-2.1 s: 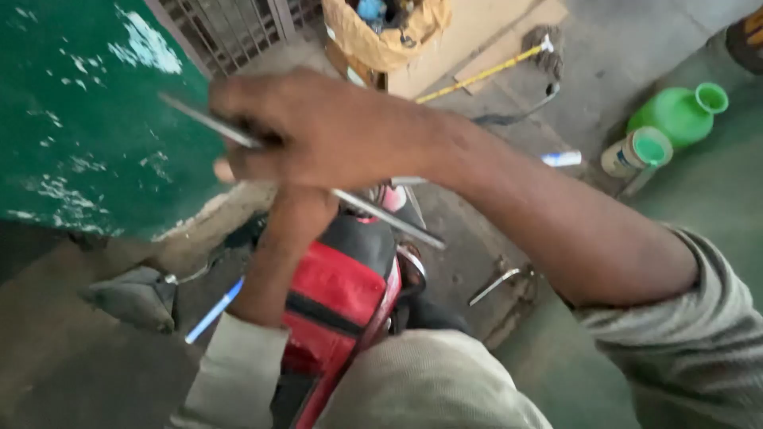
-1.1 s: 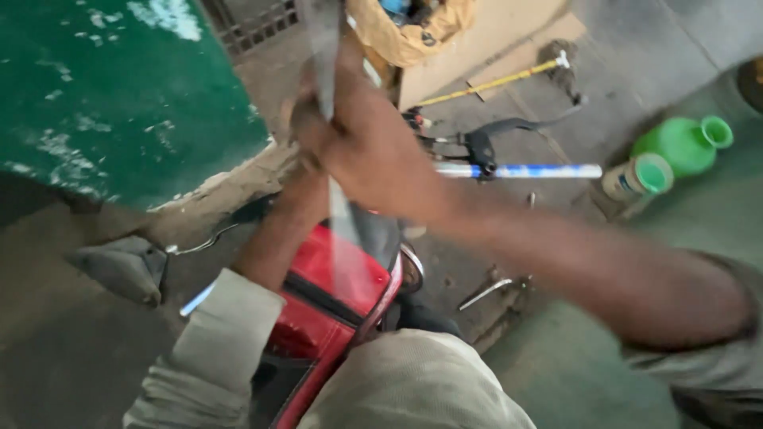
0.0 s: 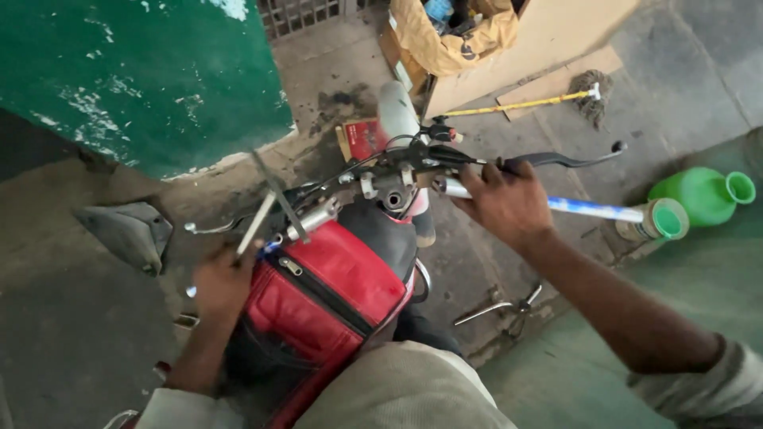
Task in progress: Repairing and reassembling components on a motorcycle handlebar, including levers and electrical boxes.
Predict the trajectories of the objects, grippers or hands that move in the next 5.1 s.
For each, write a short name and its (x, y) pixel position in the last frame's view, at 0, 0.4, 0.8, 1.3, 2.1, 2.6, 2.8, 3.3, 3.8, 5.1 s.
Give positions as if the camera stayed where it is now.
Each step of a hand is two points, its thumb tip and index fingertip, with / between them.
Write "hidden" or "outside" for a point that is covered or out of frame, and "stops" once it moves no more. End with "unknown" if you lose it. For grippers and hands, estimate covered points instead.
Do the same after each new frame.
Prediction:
steel T-handle socket wrench: (267, 205) (296, 204) (296, 209) (300, 205) (339, 180) (492, 160) (464, 160) (463, 170) (357, 146) (372, 142)
left hand: (253, 238)/(241, 237) (268, 235)/(247, 233) (263, 235)/(247, 233) (268, 234)/(251, 227) (262, 248)/(238, 212) (260, 232)/(250, 212) (261, 234)/(250, 215) (259, 236)/(250, 216) (261, 234)/(251, 217) (263, 228)/(255, 208)
right hand: (457, 198)/(470, 167) (459, 192)/(469, 154) (454, 187)/(469, 154) (461, 189)/(467, 151) (362, 179)/(363, 171) (515, 178)/(520, 143) (484, 179)/(490, 134) (458, 195)/(467, 161) (313, 127)/(319, 138) (370, 115)/(363, 58)

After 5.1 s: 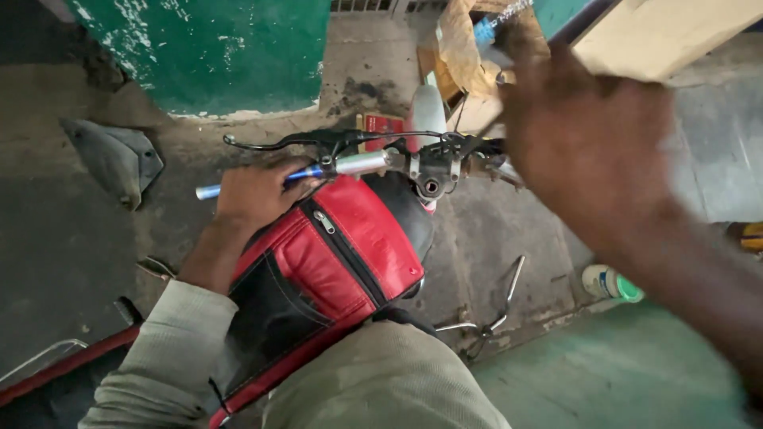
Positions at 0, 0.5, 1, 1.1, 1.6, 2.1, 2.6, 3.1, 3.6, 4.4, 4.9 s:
steel T-handle socket wrench: (501, 119) (547, 122) (569, 114) (616, 111) (545, 145) (538, 175) (513, 177) (483, 194) (472, 184) (405, 124) (435, 150)
left hand: (315, 183)/(308, 163) (316, 186)/(308, 166) (322, 185)/(310, 149) (345, 183)/(333, 130) (474, 182)/(481, 162) (472, 181)/(480, 152) (445, 203)/(434, 174) (322, 394)/(335, 363) (424, 202)/(409, 148) (409, 162)/(402, 151) (424, 154)/(428, 139)
right hand: (513, 92)/(525, 39) (564, 74)/(566, 27) (590, 50)/(574, 25) (683, 54)/(626, 50) (582, 120)/(529, 121) (549, 181)/(516, 217) (465, 167)/(468, 158) (471, 161)/(493, 158) (477, 147)/(491, 141) (451, 157)/(447, 120) (451, 149)/(447, 120)

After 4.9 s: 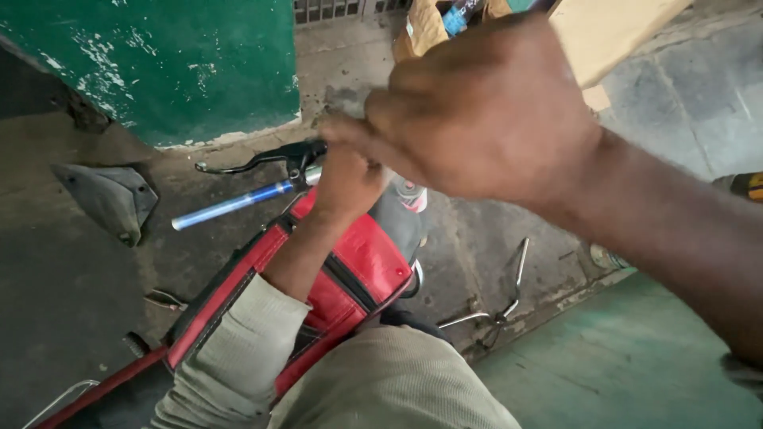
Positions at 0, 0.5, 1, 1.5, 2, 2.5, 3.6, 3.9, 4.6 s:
steel T-handle socket wrench: (387, 149) (389, 137) (385, 139) (368, 127) (374, 153) (363, 164) (346, 156) (339, 159) (397, 135)
left hand: (390, 153)/(391, 137) (427, 123)/(408, 122) (421, 121)/(401, 86) (394, 158)/(390, 148) (391, 180)/(381, 172) (392, 171)/(392, 158) (392, 172)/(374, 127) (325, 140)/(324, 106) (367, 157)/(354, 110)
right hand: (381, 149)/(372, 122) (411, 79)/(431, 60) (421, 170)/(373, 138) (386, 149)/(361, 107) (427, 160)/(361, 140) (396, 191)/(355, 150) (350, 165)/(359, 139) (348, 207)/(355, 159) (385, 124)/(386, 71)

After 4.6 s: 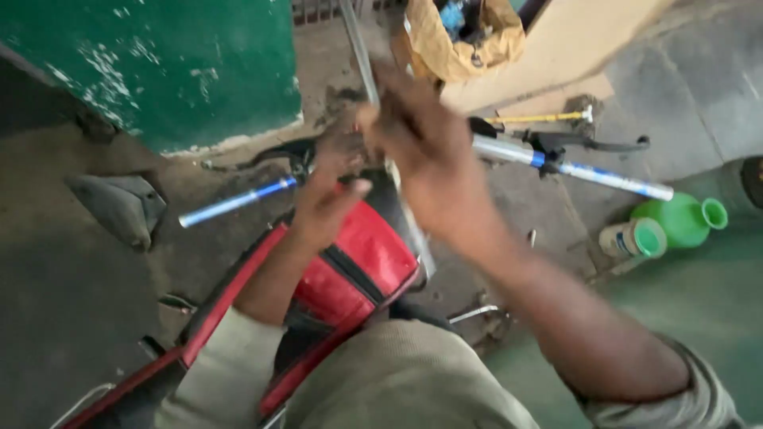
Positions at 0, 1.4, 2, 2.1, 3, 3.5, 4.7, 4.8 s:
steel T-handle socket wrench: (384, 137) (338, 164) (306, 131) (327, 120) (385, 103) (408, 93) (382, 120) (387, 141)
left hand: (360, 160)/(345, 115) (381, 170)/(374, 139) (386, 153)/(399, 130) (404, 149)/(412, 119) (424, 151)/(406, 154) (434, 154)/(425, 148) (433, 108)/(422, 86) (397, 128)/(384, 111)
right hand: (371, 127)/(369, 75) (349, 167)/(304, 140) (299, 118)/(325, 69) (336, 106)/(336, 65) (404, 111)/(402, 129) (412, 85)/(433, 90) (380, 141)/(386, 138) (392, 143)/(400, 144)

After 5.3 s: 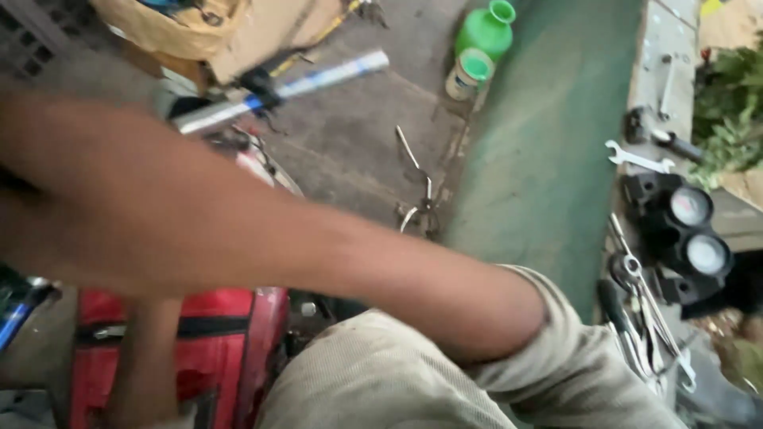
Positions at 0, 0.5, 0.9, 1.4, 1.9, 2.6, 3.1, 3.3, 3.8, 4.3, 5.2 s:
steel T-handle socket wrench: (478, 256) (678, 241) (604, 317) (612, 297) hidden hidden hidden hidden hidden hidden hidden
silver and blue motorcycle handlebar with levers: (131, 179) (131, 179) (131, 179) (131, 179) (131, 179) (96, 166) (131, 165) (128, 169) (113, 168) stops
left hand: (166, 230)/(117, 213) (271, 403)/(275, 385) (327, 312)/(321, 296) (313, 368)/(320, 358) (273, 410)/(274, 385) outside outside outside outside outside outside
right hand: outside/(9, 169) (723, 236)/(708, 234) (636, 316)/(627, 317) (623, 322)/(634, 350) unknown

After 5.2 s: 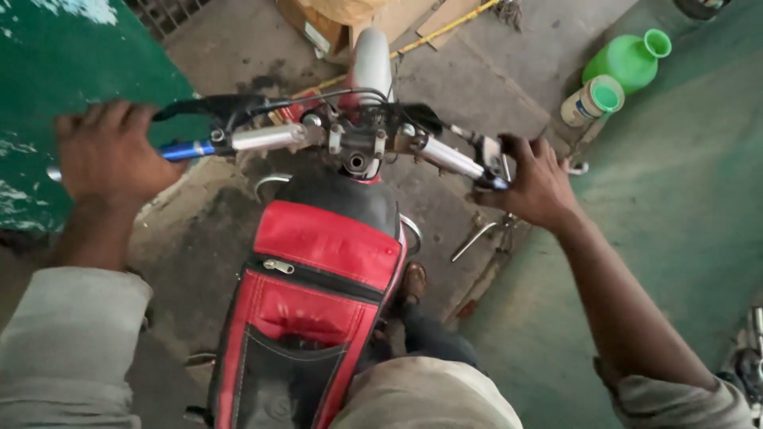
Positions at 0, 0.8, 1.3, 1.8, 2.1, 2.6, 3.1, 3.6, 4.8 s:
silver and blue motorcycle handlebar with levers: (356, 138) (332, 142) (319, 151) (306, 152) (291, 165) (285, 191) (283, 195) (268, 202) (263, 195)
black switch box with cable: hidden hidden hidden hidden hidden hidden (397, 99) (397, 136) (595, 168)
left hand: (191, 150)/(144, 129) (173, 168)/(124, 119) (300, 126)/(290, 78) (424, 99)/(440, 68) (442, 80)/(414, 98) (490, 168)/(452, 157) (478, 205)/(439, 186) (460, 221)/(407, 214) (468, 211)/(417, 199)
right hand: (476, 205)/(507, 137) (493, 197)/(516, 139) (543, 194)/(538, 175) (534, 167)/(521, 144) (533, 170)/(518, 147) (514, 192)/(500, 192) (393, 100)/(388, 99) (388, 133)/(381, 129) (507, 90)/(497, 104)

